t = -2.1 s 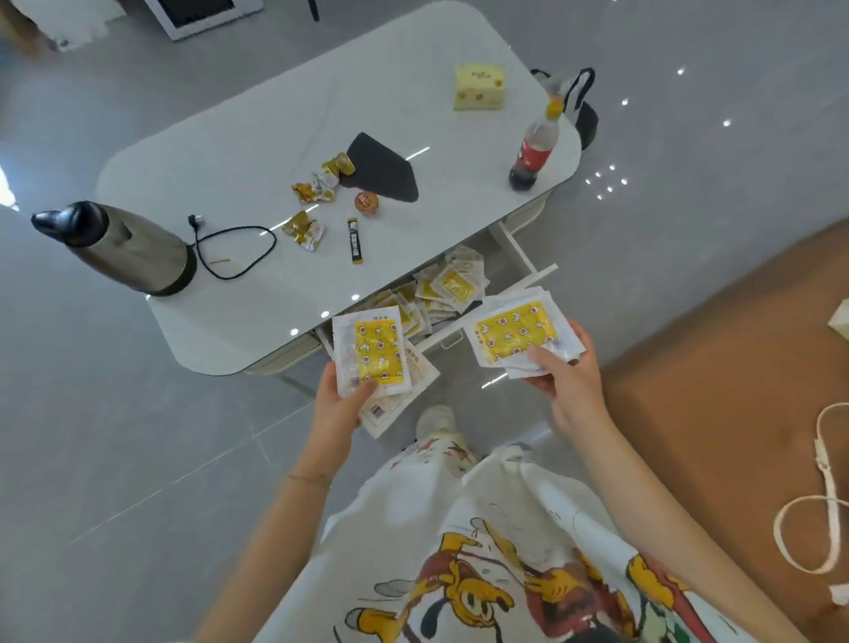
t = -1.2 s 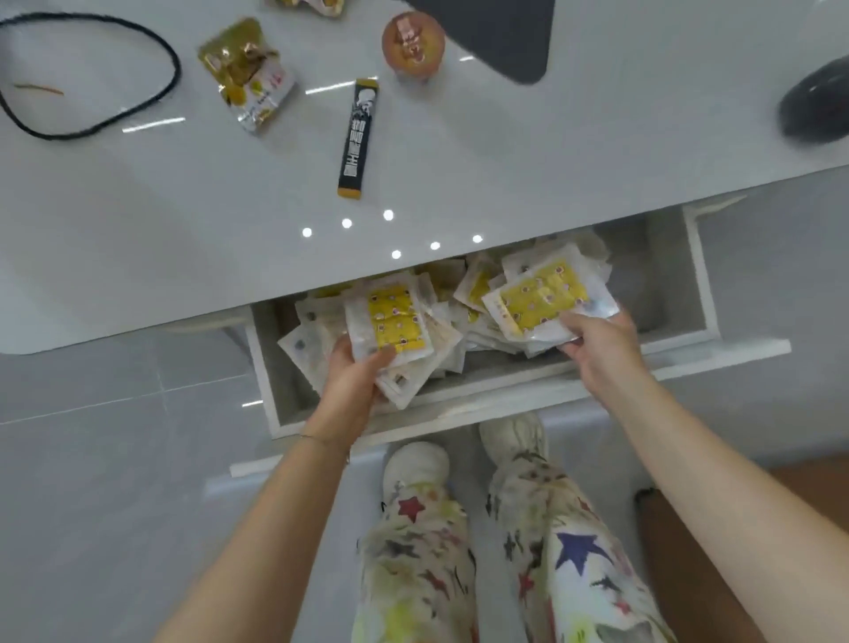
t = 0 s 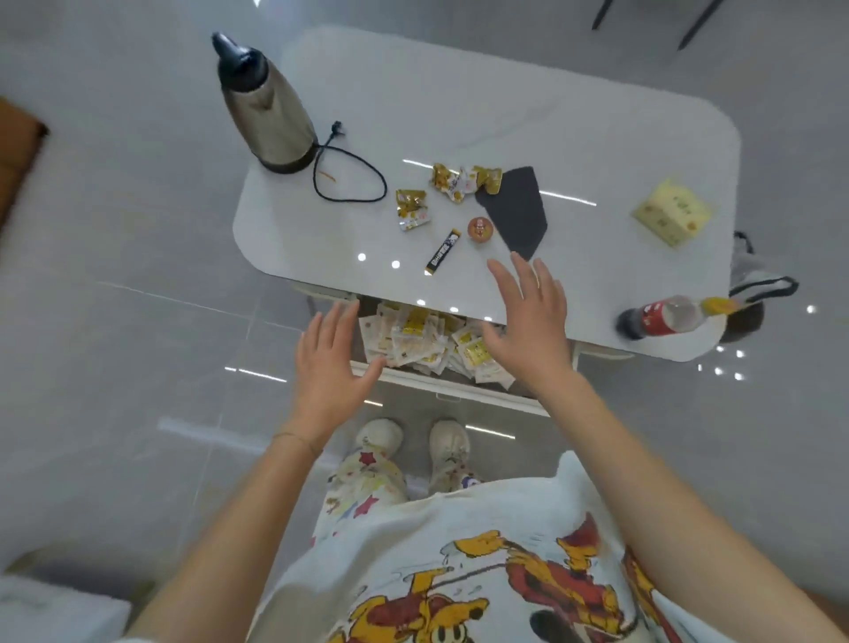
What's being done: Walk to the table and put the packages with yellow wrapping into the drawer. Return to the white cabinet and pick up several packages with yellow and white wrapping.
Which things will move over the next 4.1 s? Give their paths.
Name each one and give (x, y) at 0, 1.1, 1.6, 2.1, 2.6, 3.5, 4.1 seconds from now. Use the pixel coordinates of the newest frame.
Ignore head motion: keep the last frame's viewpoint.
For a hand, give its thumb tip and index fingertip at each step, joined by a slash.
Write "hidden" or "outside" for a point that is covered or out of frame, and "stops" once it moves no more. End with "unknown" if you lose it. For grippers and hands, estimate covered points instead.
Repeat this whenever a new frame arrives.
left hand: (383, 352)/(352, 302) outside outside outside outside outside outside
right hand: (486, 319)/(494, 258) outside outside outside outside outside outside

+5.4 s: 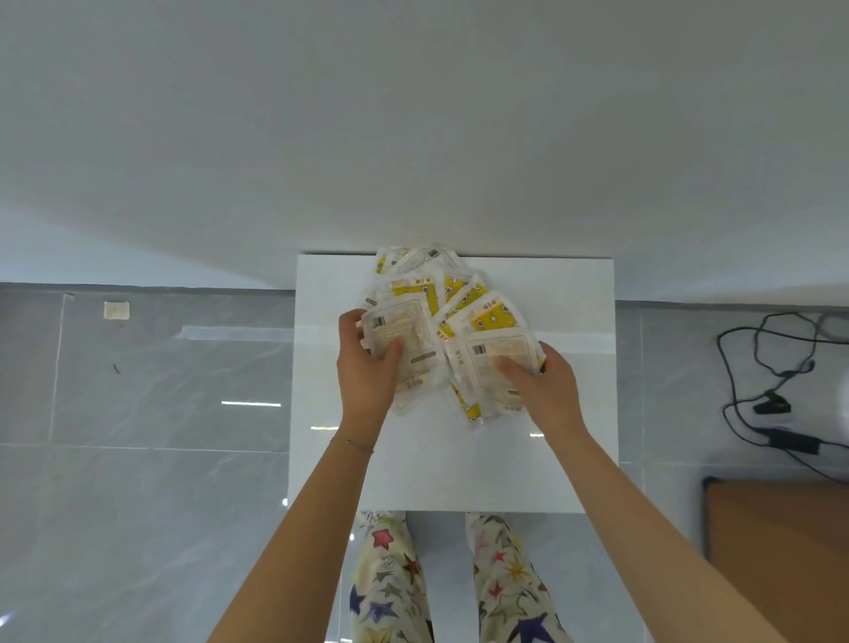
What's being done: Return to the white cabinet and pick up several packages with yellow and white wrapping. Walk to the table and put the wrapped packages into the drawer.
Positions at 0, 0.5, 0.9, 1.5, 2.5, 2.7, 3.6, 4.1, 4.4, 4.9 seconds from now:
bunch of white-backed packets: (403, 345) (388, 398) (367, 454) (249, 605) outside outside outside outside outside outside
bunch of white-backed packets: (497, 365) (497, 400) (483, 434) (382, 552) outside outside hidden hidden outside outside
left hand: (399, 341)/(374, 315) (384, 398)/(370, 386) (353, 458)/(340, 434) outside/(171, 599) outside outside outside outside outside outside
right hand: (497, 357)/(507, 345) (495, 394)/(508, 372) (480, 423)/(493, 393) (365, 537)/(384, 479) unknown

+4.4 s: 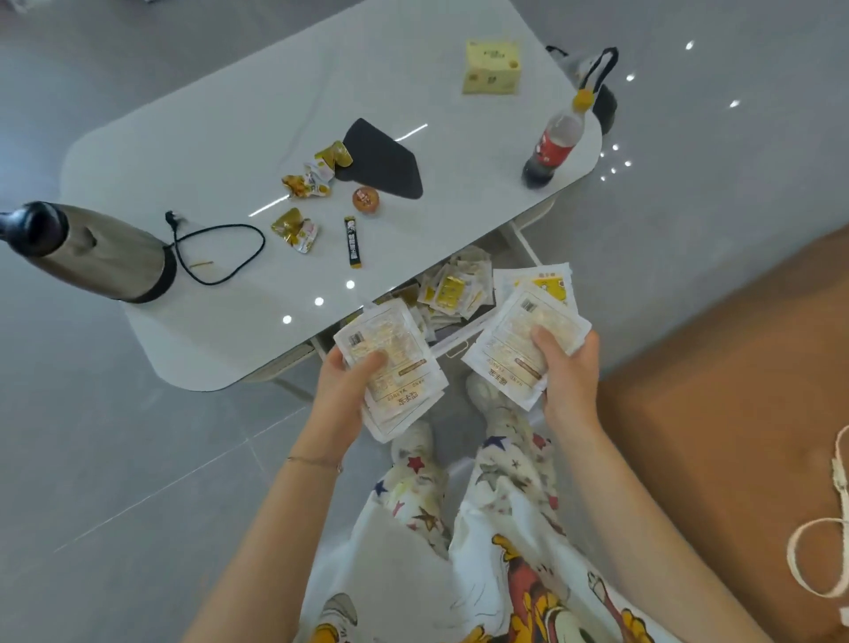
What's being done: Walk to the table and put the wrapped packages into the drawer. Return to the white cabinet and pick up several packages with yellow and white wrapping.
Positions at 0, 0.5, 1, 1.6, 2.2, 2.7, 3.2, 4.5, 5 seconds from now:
bunch of white-backed packets: (391, 366) (413, 338) (390, 341) (382, 340) (382, 340) hidden hidden hidden hidden
bunch of white-backed packets: (527, 338) (507, 286) (450, 297) (434, 287) hidden hidden hidden hidden hidden
left hand: (386, 356)/(377, 336) (411, 319)/(403, 311) (388, 325)/(380, 321) (382, 326)/(362, 317) (320, 358)/(279, 349) outside outside outside outside
right hand: (535, 331)/(557, 321) (508, 279)/(521, 269) (449, 290)/(458, 279) (444, 291)/(447, 266) (367, 288)/(336, 249) (121, 599)/(37, 584) outside outside outside

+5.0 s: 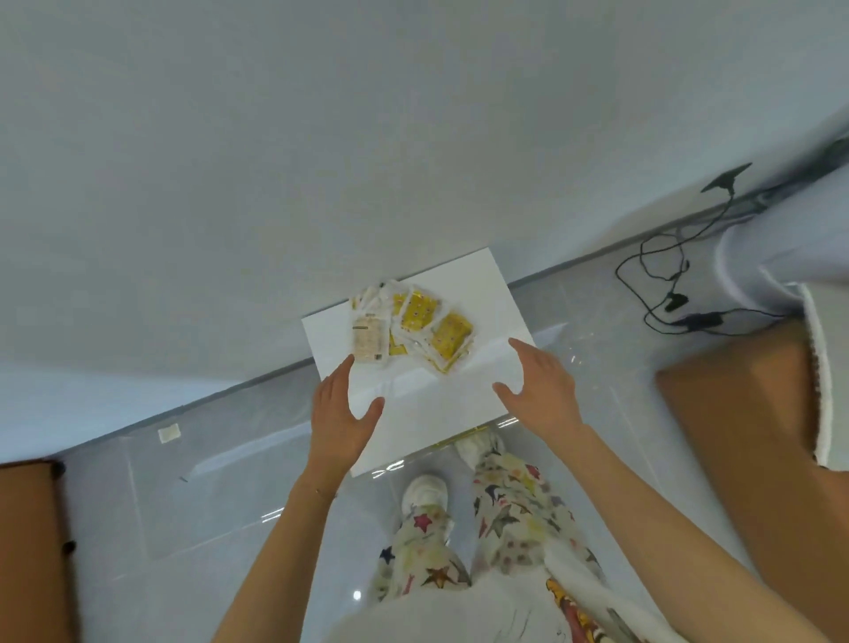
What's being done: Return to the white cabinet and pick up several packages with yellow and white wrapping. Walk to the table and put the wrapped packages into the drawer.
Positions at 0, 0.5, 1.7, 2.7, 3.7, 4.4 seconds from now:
bunch of white-backed packets: (369, 337) (369, 337) (368, 376) (360, 389) outside outside
bunch of yellow and white packets: (447, 335) (447, 335) (443, 342) (433, 341) (225, 512) outside
left hand: (382, 396)/(352, 358) (372, 353)/(347, 336) (381, 378)/(369, 369) (372, 391)/(361, 382) (173, 631)/(144, 630) outside
right hand: (496, 379)/(514, 336) (446, 348)/(469, 310) (447, 359)/(454, 351) (431, 348)/(453, 309) (228, 513)/(203, 438) outside

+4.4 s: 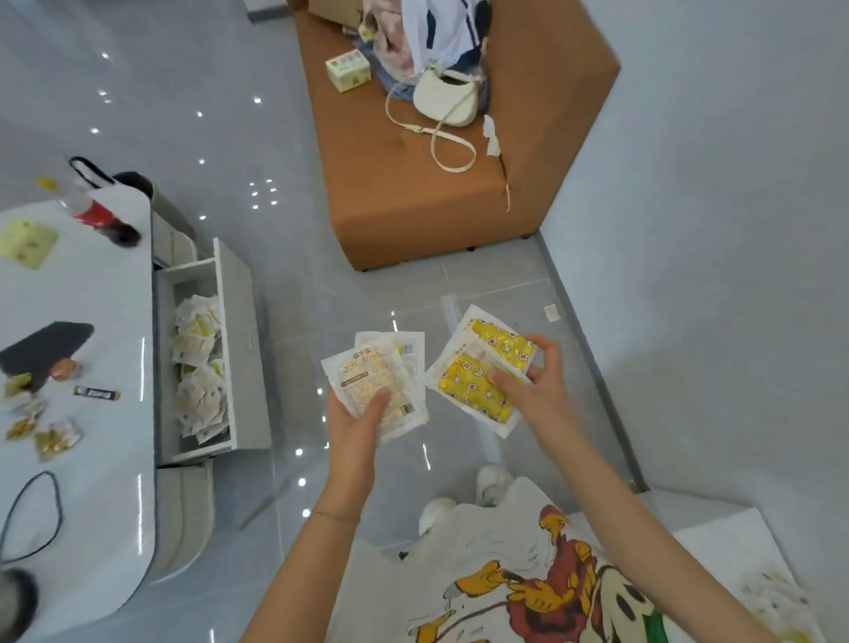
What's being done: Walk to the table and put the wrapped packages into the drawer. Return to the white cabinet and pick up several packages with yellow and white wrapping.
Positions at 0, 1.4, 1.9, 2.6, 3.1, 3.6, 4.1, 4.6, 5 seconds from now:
bunch of white-backed packets: (377, 384) (115, 342) (158, 378) (173, 379) (173, 379) hidden hidden hidden hidden
bunch of yellow and white packets: (483, 370) (168, 242) (183, 294) (179, 319) (90, 310) hidden hidden hidden hidden
left hand: (388, 392)/(368, 370) (126, 339)/(108, 352) (166, 375)/(160, 388) (189, 381)/(177, 400) (106, 360)/(94, 385) (70, 394)/(50, 445) (179, 598)/outside outside outside
right hand: (489, 373)/(517, 341) (165, 236)/(172, 217) (178, 290)/(182, 275) (193, 314)/(177, 299) (111, 305)/(72, 309) (38, 372)/outside (116, 603)/outside outside outside

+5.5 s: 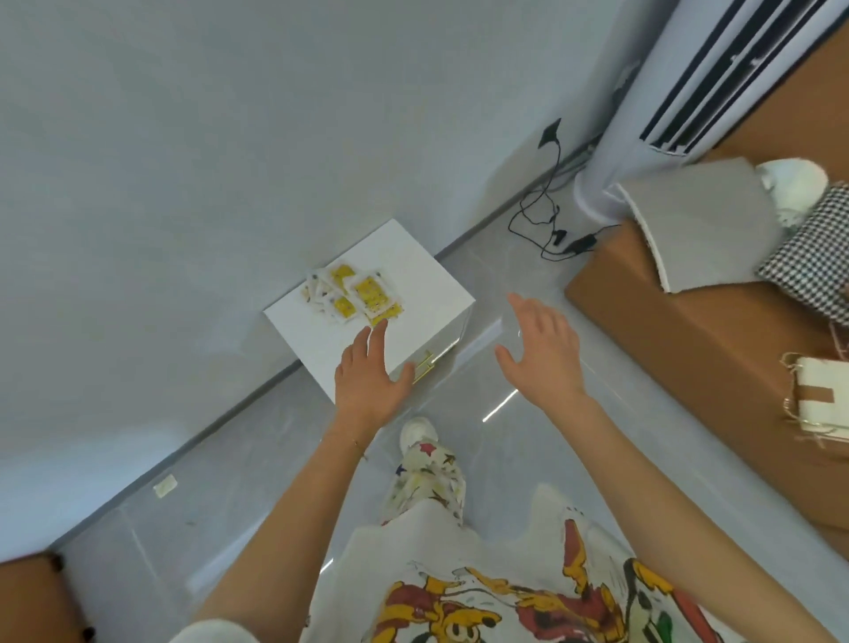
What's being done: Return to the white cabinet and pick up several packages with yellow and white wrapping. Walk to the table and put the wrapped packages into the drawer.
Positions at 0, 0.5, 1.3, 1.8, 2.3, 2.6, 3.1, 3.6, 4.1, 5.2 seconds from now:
bunch of yellow and white packets: (342, 308) (342, 308) (340, 305) (347, 309) (337, 316) (335, 322) (336, 321) (314, 327) (258, 341) outside
bunch of yellow and white packets: (370, 294) (370, 294) (369, 291) (373, 292) (363, 297) (362, 305) (360, 297) (359, 265) (295, 243) outside
left hand: (410, 360)/(380, 320) (348, 301)/(319, 286) (341, 298)/(315, 298) (344, 302)/(339, 301) (333, 311)/(323, 309) (343, 316)/(327, 318) (343, 313)/(331, 318) (316, 323)/(299, 329) (264, 338)/(240, 350) outside
right hand: (500, 345)/(517, 294) (429, 293)/(437, 252) (369, 303)/(386, 271) (379, 298)/(385, 269) (376, 297)/(369, 280) (373, 305)/(370, 292) (361, 304)/(360, 292) (356, 272)/(356, 259) (301, 251)/(294, 239) outside

